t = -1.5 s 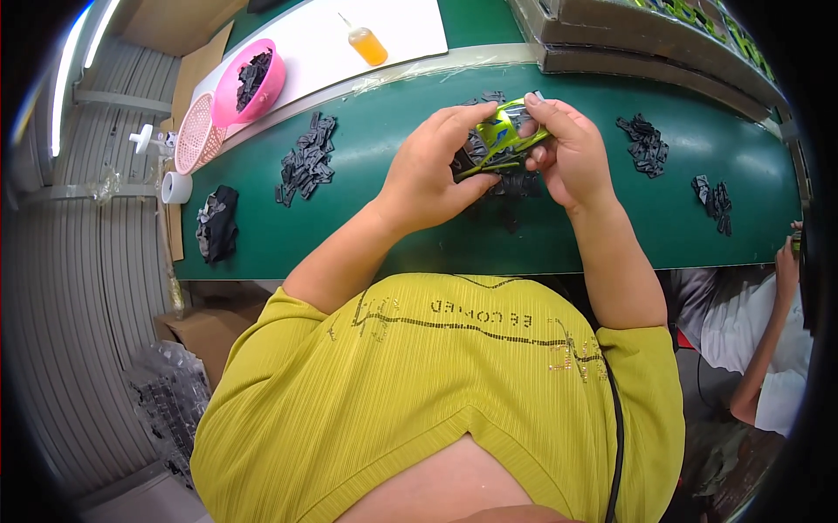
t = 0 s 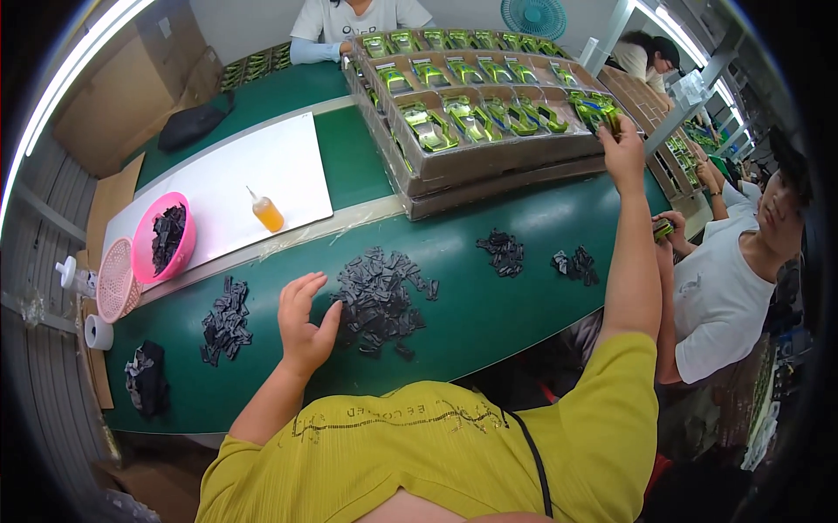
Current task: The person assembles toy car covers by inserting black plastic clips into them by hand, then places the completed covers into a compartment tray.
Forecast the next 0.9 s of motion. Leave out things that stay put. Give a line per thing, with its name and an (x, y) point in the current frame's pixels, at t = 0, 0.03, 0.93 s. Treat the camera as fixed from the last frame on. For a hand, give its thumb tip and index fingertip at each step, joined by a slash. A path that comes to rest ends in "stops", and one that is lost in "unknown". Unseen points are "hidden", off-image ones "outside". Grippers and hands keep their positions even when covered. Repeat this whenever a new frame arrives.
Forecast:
right hand: (600, 126)/(608, 108) (598, 126)/(605, 109) (586, 130)/(594, 117)

